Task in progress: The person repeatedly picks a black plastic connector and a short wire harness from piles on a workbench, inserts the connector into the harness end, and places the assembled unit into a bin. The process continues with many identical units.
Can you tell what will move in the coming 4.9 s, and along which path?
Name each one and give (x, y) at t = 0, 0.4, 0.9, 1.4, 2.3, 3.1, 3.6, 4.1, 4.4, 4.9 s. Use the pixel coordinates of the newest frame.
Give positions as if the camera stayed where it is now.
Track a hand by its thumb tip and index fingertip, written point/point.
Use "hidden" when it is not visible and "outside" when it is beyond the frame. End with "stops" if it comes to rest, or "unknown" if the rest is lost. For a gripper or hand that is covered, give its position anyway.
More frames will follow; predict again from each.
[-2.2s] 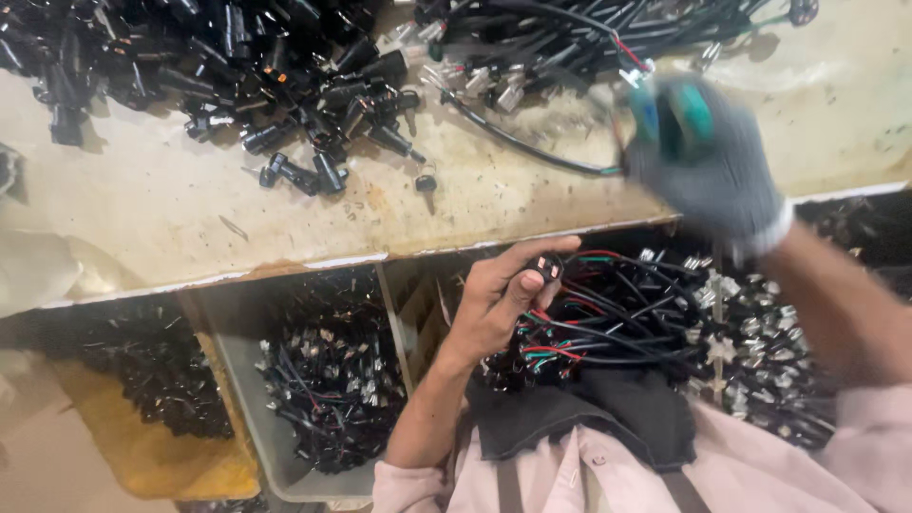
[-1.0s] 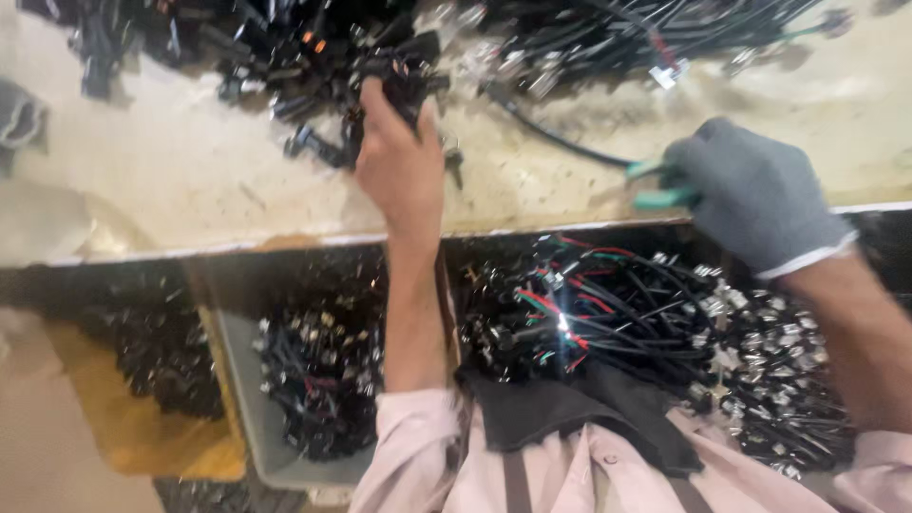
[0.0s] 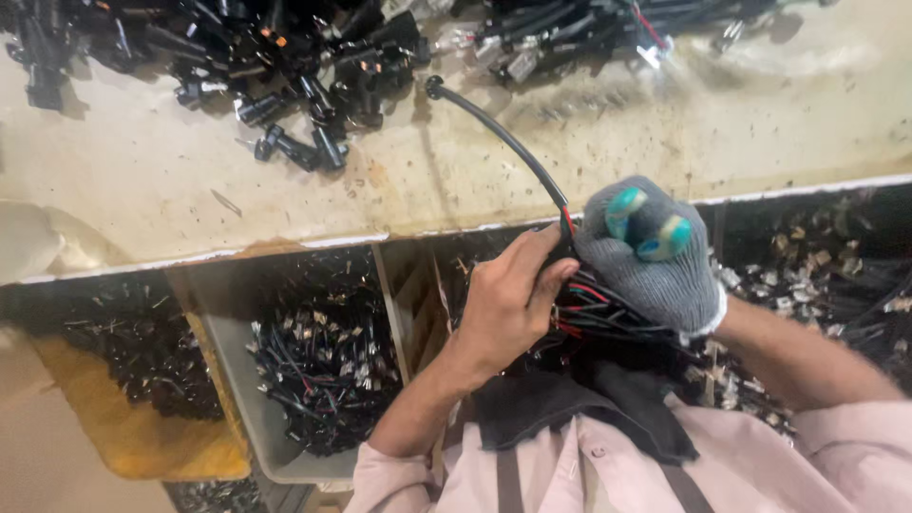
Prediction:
green-handled pliers: (644, 228) (664, 252) (672, 87) (577, 192) (723, 229) (683, 7) (560, 56) (730, 53) (754, 96) (688, 182)
short black wire harness: outside outside outside (550, 86) (593, 119) (654, 339) hidden hidden hidden hidden
black plastic connector: hidden hidden hidden (365, 85) (559, 255) (510, 283) hidden hidden hidden hidden
bunch of black wire harnesses: (584, 34) (584, 34) (584, 34) (584, 34) (584, 34) outside (509, 51) (503, 71) stops
black plastic connector: hidden hidden hidden hidden hidden hidden hidden (307, 140) (287, 154) (580, 253)
short black wire harness: hidden hidden hidden hidden hidden hidden hidden outside outside (804, 73)
left hand: (569, 262)/(563, 228) (569, 273)/(561, 237) (555, 324)/(592, 269) (381, 93)/(378, 78) (577, 268)/(570, 229) (513, 309)/(553, 262) (324, 117)/(297, 86) (345, 141)/(321, 113) (326, 148)/(295, 128) (584, 283)/(577, 230)
right hand: (591, 222)/(594, 220) (595, 256)/(610, 241) (612, 69)/(647, 68) (595, 192)/(606, 174) (618, 243)/(618, 214) outside (579, 64)/(592, 25) (707, 61)/(744, 41) (732, 108)/(773, 96) (689, 189)/(708, 158)

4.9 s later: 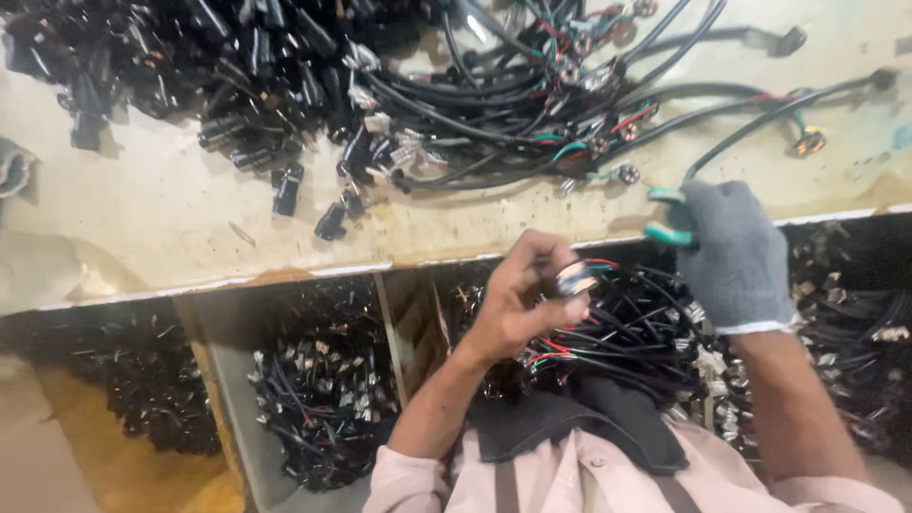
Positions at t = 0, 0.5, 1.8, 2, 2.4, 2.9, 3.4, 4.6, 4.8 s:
green-handled pliers: (670, 217) (719, 183) (786, 79) (785, 67) (671, 203) (729, 242) (643, 275) (608, 176) (593, 201)
black plastic connector: (570, 279) (562, 279) (558, 385) (543, 391) (543, 391) hidden hidden hidden hidden
short black wire harness: (762, 121) (758, 102) (654, 411) (646, 381) (646, 381) hidden hidden hidden hidden
black plastic connector: (332, 221) (332, 221) (332, 221) (332, 217) (330, 211) (588, 408) (562, 303) hidden hidden
short black wire harness: hidden hidden hidden hidden (688, 114) (662, 150) (594, 191) hidden hidden
black plastic connector: (286, 191) (286, 191) (286, 191) (286, 191) (286, 191) (286, 191) (286, 191) (286, 191) (304, 206)
short black wire harness: hidden hidden hidden hidden (484, 186) (484, 186) (484, 186) (484, 186) (491, 218)
left hand: (575, 308)/(567, 259) (558, 292)/(579, 265) (538, 410)/(572, 384) (397, 232)/(376, 203) (357, 215)/(329, 205) (578, 413)/(609, 386) (580, 307)/(579, 275) (378, 169)/(362, 169) (335, 148)/(306, 124)
right hand: (671, 223)/(686, 194) (714, 185)/(734, 174) (797, 102)/(809, 97) (779, 79)/(795, 68) (683, 217)/(705, 205) (677, 252)/(683, 257) (590, 297)/(585, 278) (619, 174)/(607, 141) (612, 202)/(599, 159)

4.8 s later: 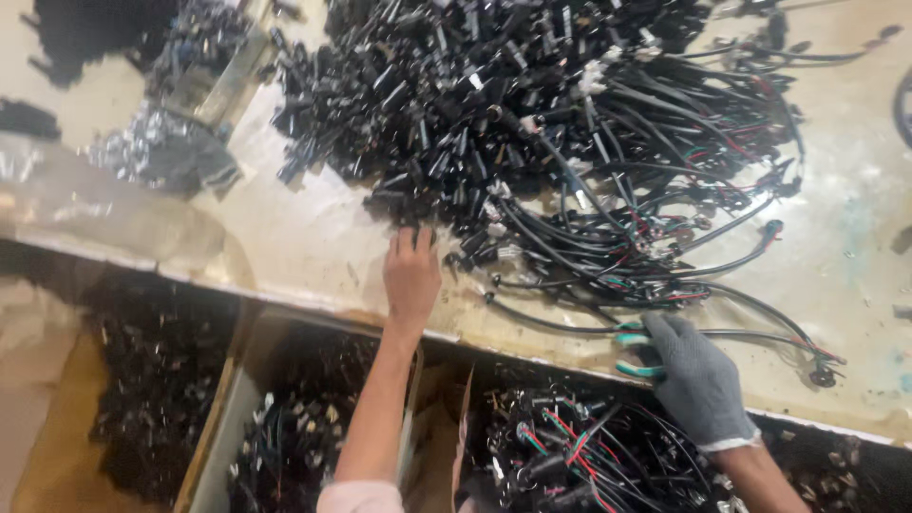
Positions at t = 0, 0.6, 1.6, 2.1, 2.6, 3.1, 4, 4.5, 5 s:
green-handled pliers: (637, 353) (635, 367) (668, 386) (761, 352) (657, 331) (676, 346) hidden hidden (676, 332)
black plastic connector: (411, 269) (433, 317) (580, 400) (584, 409) hidden hidden hidden hidden hidden
short black wire harness: (556, 328) (551, 344) (604, 384) (542, 367) hidden hidden hidden hidden hidden
left hand: (438, 245)/(427, 221) (461, 306)/(448, 296) (605, 398)/(608, 391) (618, 433)/(617, 395) (507, 282)/(480, 262) (478, 258)/(466, 238) unknown
right hand: (652, 361)/(649, 319) (636, 376)/(646, 336) (609, 397)/(611, 375) (646, 366)/(662, 360) (668, 355)/(668, 312) (687, 356)/(693, 321) unknown

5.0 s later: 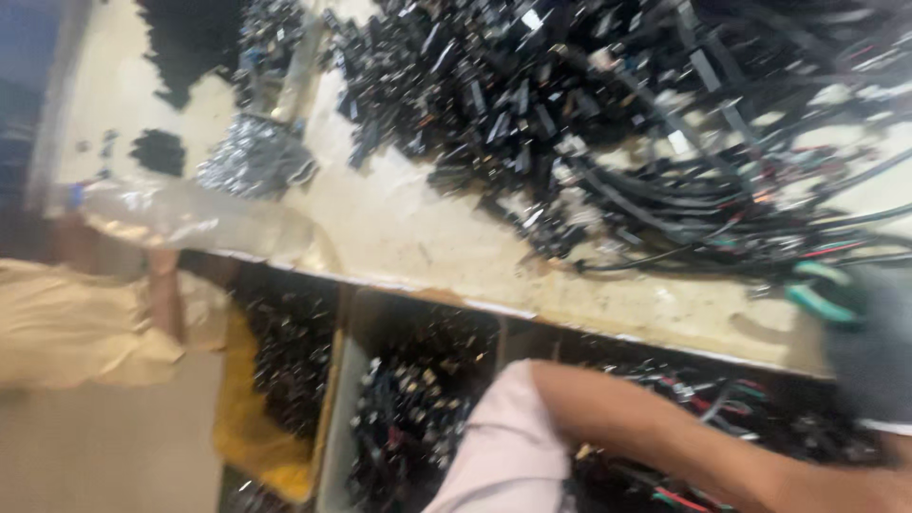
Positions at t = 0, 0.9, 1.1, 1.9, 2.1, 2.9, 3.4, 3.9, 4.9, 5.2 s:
green-handled pliers: (821, 292) (816, 283) (813, 281) (810, 279) (810, 278) (813, 273) (811, 279) (804, 301) (793, 342) (773, 340)
black plastic connector: hidden hidden hidden hidden hidden hidden hidden (557, 210) (672, 347) (691, 375)
left hand: outside (733, 323)/(718, 343) (720, 323)/(710, 344) (721, 227)/(737, 236) (711, 261)/(723, 271) outside (711, 207)/(728, 142) (577, 225)/(556, 197) (682, 368)/(681, 344) (691, 385)/(711, 376)
right hand: (827, 305)/(842, 288) (828, 301)/(847, 259) (827, 301)/(847, 258) (813, 293)/(843, 255) (808, 298)/(842, 257) (818, 290)/(845, 257) (806, 295)/(847, 259) (813, 310)/(823, 283) (812, 337)/(815, 324) (788, 348)/(799, 324)

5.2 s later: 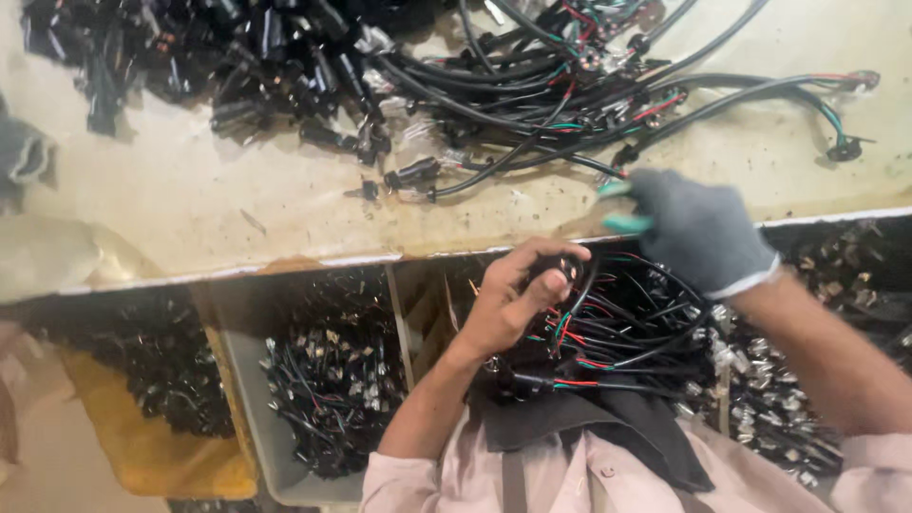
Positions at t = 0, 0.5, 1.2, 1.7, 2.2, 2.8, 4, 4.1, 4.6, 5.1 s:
green-handled pliers: (623, 207) (628, 287) (528, 128) (634, 185) (656, 169) (629, 245) (622, 205) (611, 200) (644, 188) (576, 165)
black plastic connector: (560, 268) (558, 278) (610, 378) hidden hidden hidden hidden hidden hidden hidden
short black wire harness: (563, 157) (542, 188) (579, 251) hidden hidden hidden hidden hidden hidden hidden
black plastic connector: hidden hidden hidden hidden (524, 256) (560, 271) hidden hidden hidden hidden
short black wire harness: hidden hidden hidden hidden (557, 137) (538, 184) hidden hidden hidden hidden
black plastic connector: hidden hidden hidden hidden hidden hidden (326, 118) (340, 123) (577, 273) (588, 220)
left hand: (561, 280)/(577, 261) (575, 281)/(574, 250) (627, 411)/(652, 357) (432, 184)/(435, 138) (541, 247)/(546, 252) (573, 272)/(578, 254) (350, 122)/(306, 111) (351, 117)/(324, 103) (602, 289)/(597, 252) (857, 168)/outside
right hand: (635, 211)/(641, 186) (588, 281)/(587, 268) (532, 141)/(539, 102) (648, 154)/(642, 149) (645, 185)/(645, 140) (611, 270)/(612, 260) (655, 204)/(641, 177) (653, 189)/(642, 158) (629, 200)/(637, 162) (622, 184)/(626, 167)

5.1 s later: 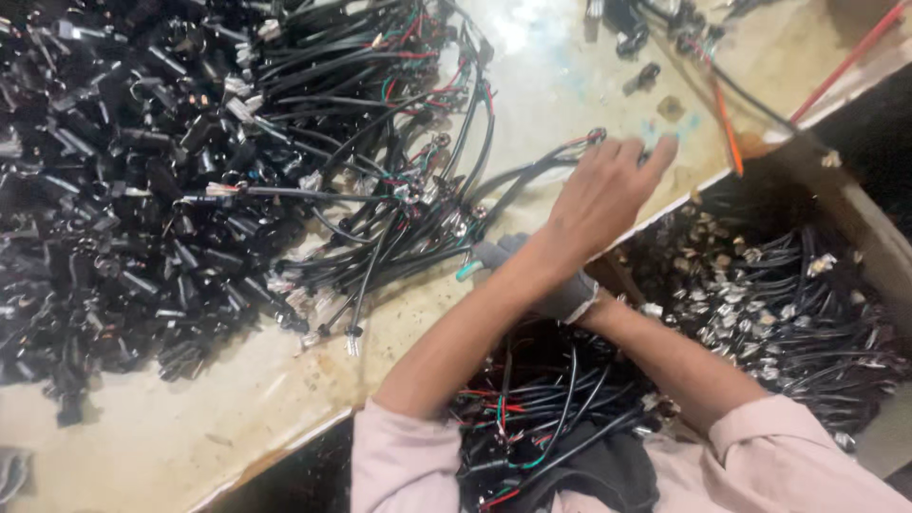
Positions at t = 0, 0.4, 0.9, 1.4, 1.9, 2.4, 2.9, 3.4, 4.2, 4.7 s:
green-handled pliers: (469, 265) (614, 95) (627, 303) (549, 329) (558, 291) (613, 299) (537, 258) (376, 211) (496, 253) (493, 280)
black plastic connector: (467, 313) (447, 276) (486, 353) (495, 365) (476, 358) (486, 378) (481, 385) hidden hidden hidden
short black wire harness: hidden hidden hidden hidden (428, 295) (415, 326) (411, 324) hidden hidden hidden
left hand: (644, 182)/(661, 148) (478, 286)/(466, 242) (522, 344)/(503, 298) (505, 372)/(491, 332) (482, 364)/(486, 333) (495, 374)/(491, 348) (492, 381)/(494, 359) (531, 413)/(520, 352) (313, 311)/(280, 291) (278, 331)/(249, 314)
right hand: (511, 262)/(505, 249) (640, 104)/(629, 91) (560, 322)/(568, 293) (522, 348)/(511, 337) (514, 320)/(511, 314) (545, 342)/(552, 345) (517, 303)/(514, 302) (367, 228)/(365, 219) (501, 246)/(486, 234) (517, 270)/(491, 251)

